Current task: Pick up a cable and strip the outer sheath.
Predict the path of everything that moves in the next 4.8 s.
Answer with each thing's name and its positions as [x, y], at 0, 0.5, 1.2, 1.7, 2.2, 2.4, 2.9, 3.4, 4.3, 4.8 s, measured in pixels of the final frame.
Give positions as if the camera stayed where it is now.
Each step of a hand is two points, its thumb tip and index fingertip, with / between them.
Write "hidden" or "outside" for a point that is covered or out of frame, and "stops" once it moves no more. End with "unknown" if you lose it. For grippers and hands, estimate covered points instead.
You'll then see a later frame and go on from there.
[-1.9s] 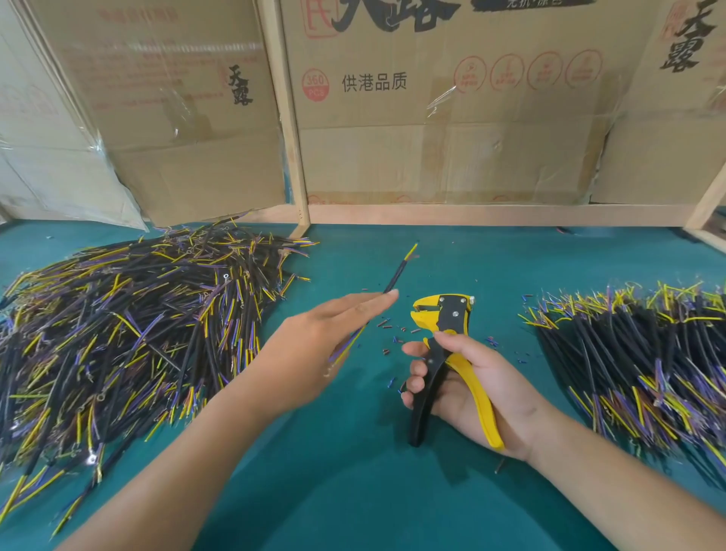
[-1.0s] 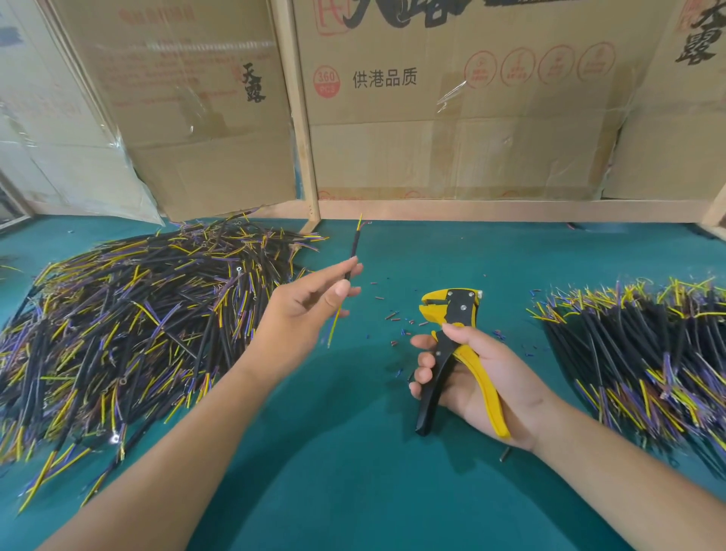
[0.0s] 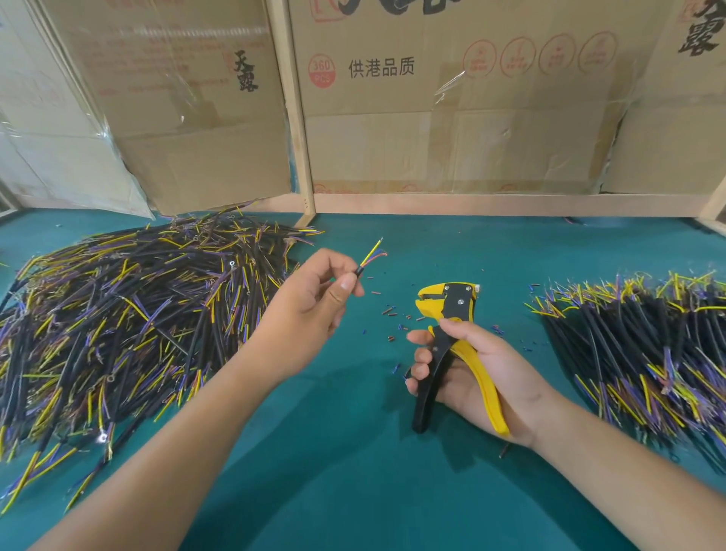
yellow and black wire stripper: [453, 334] [453, 334] [452, 334] [453, 334] [453, 334] [452, 334] [452, 334] [452, 334] [450, 344] [450, 349]
short black cable with colored wires: [355, 274] [368, 292] [339, 305] [352, 306] [345, 303] [344, 296] [346, 301] [351, 307] [360, 322] [384, 309]
left hand: [352, 277]/[359, 278] [362, 298]/[384, 282] [383, 303]/[355, 307] [374, 306]/[373, 300] [359, 297]/[367, 297] [358, 288]/[359, 283] [356, 303]/[363, 294] [359, 309]/[368, 296] [380, 317]/[386, 336] [378, 309]/[375, 338]
right hand: [433, 322]/[402, 340] [432, 321]/[402, 339] [432, 321]/[401, 340] [434, 322]/[403, 339] [432, 322]/[402, 340] [433, 322]/[403, 338] [433, 323]/[404, 341] [433, 323]/[404, 339] [425, 347]/[405, 365] [426, 361]/[402, 377]

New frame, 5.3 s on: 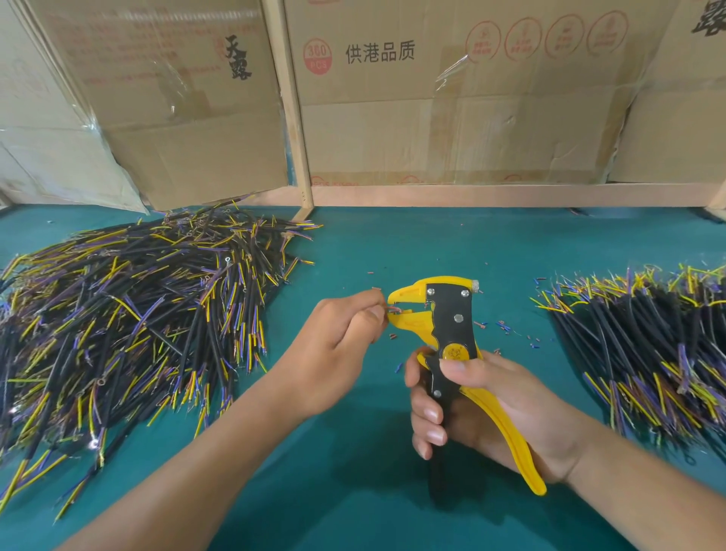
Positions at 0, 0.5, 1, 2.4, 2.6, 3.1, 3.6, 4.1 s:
yellow and black wire stripper: [455, 354] [454, 357] [453, 360] [465, 355] [469, 352] [468, 353] [466, 359] [467, 361]
short black cable with colored wires: [388, 310] [389, 310] [389, 311] [371, 324] [372, 322] [376, 323] stops
left hand: [374, 306]/[362, 335] [379, 308]/[360, 337] [383, 306]/[371, 341] [392, 322]/[408, 344] [407, 321]/[409, 339] [397, 323]/[396, 340] [390, 332]/[377, 350] [391, 332]/[368, 346]
right hand: [433, 367]/[404, 382] [432, 370]/[402, 382] [429, 371]/[401, 386] [436, 362]/[407, 381] [439, 360]/[407, 379] [439, 363]/[408, 380] [442, 370]/[404, 387] [434, 375]/[428, 405]

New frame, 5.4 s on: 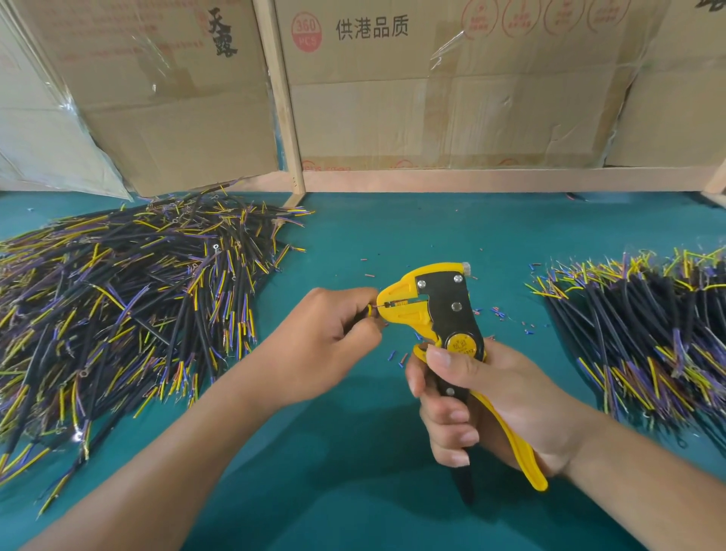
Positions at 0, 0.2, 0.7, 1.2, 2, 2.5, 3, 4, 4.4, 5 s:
yellow and black wire stripper: [461, 348] [461, 339] [469, 337] [579, 276] [469, 338] [475, 342] [480, 340] [457, 368] [461, 372] [465, 372]
short black cable with colored wires: [360, 317] [360, 317] [375, 318] [261, 252] [372, 309] [417, 342] [396, 359] [361, 315] stops
left hand: [380, 319]/[355, 335] [381, 318]/[358, 336] [374, 299]/[354, 344] [280, 243]/[265, 289] [371, 301]/[371, 305] [414, 324]/[425, 341] [436, 363]/[427, 362] [381, 319]/[369, 307] [383, 324]/[375, 308] [387, 320]/[376, 307]
right hand: [428, 357]/[418, 395] [432, 339]/[422, 382] [456, 339]/[427, 379] [529, 264]/[513, 301] [433, 347]/[400, 354] [429, 343]/[415, 355] [431, 346]/[412, 354] [419, 393]/[414, 403] [421, 395]/[414, 406] [421, 382]/[425, 419]

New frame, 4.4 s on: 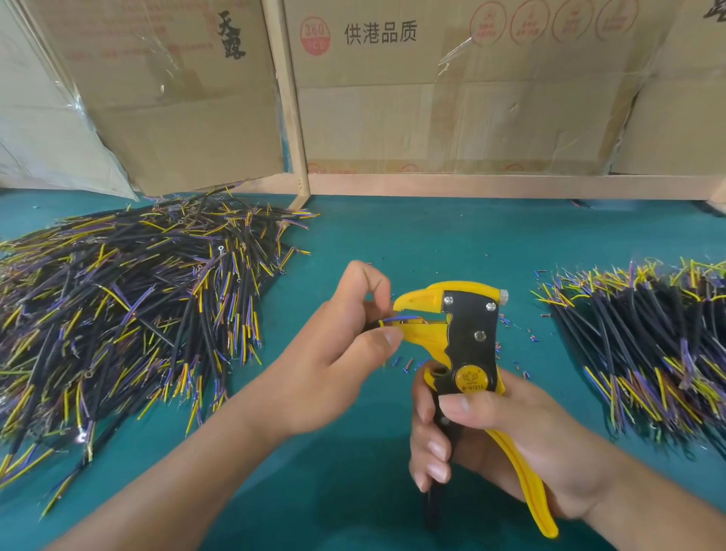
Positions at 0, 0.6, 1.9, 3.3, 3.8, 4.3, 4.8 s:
yellow and black wire stripper: [471, 382] [475, 382] [468, 362] [481, 363] [480, 359] [482, 362] [489, 363]
short black cable with colored wires: [374, 325] [374, 326] [364, 322] [376, 303] [377, 295] [380, 291] [383, 289]
left hand: [393, 331]/[384, 314] [397, 328]/[385, 314] [374, 302]/[368, 314] [380, 305]/[378, 329] [378, 298]/[384, 303] [381, 294]/[387, 305] [387, 291]/[390, 304]
right hand: [431, 405]/[422, 415] [431, 391]/[433, 428] [440, 371]/[431, 414] [454, 374]/[422, 409] [456, 365]/[421, 402] stops

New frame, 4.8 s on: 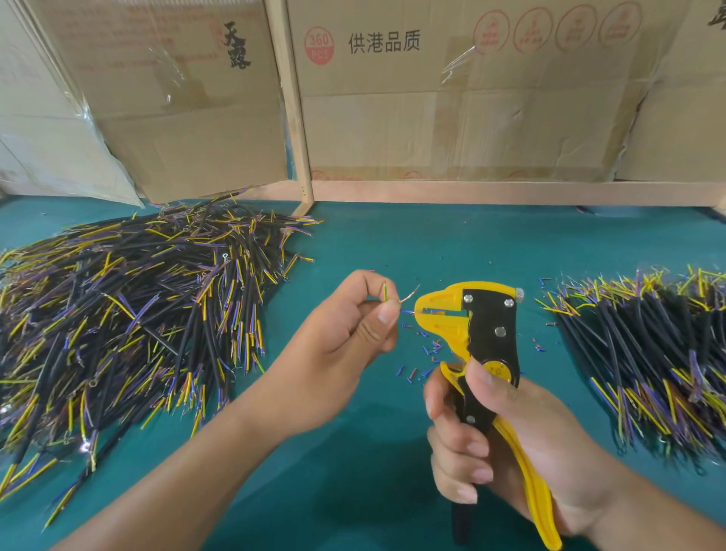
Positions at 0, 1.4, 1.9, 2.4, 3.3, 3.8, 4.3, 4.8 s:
yellow and black wire stripper: [493, 377] [495, 373] [493, 357] [486, 357] hidden hidden hidden [471, 375]
short black cable with colored wires: [387, 300] [388, 301] [388, 304] [380, 304] hidden hidden hidden [382, 323]
left hand: [391, 302]/[393, 315] [390, 302]/[393, 316] [387, 304]/[386, 316] [377, 309]/[376, 319] unknown
right hand: [463, 375]/[426, 416] [467, 372]/[437, 417] [479, 363]/[448, 401] [468, 369]/[438, 405] unknown

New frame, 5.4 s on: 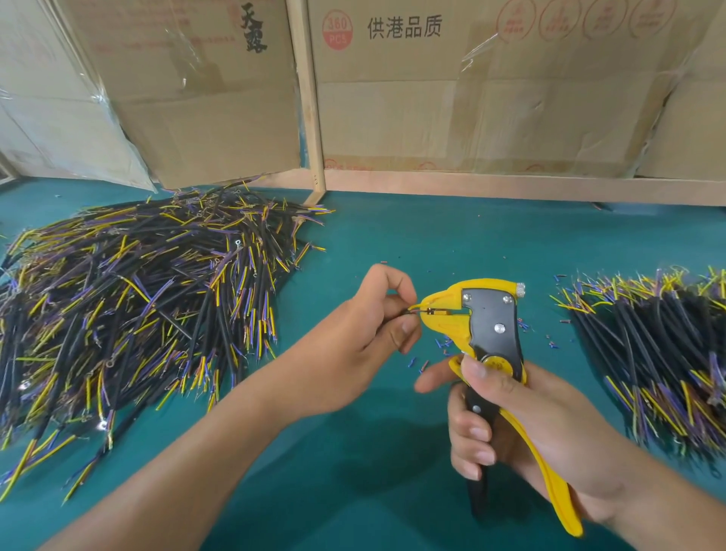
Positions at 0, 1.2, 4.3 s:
yellow and black wire stripper: [495, 371] [506, 386] hidden
short black cable with colored wires: [403, 312] [422, 310] hidden
left hand: [412, 315]/[410, 308] [415, 298]/[427, 325] unknown
right hand: [456, 369]/[417, 393] [474, 378]/[435, 380] unknown

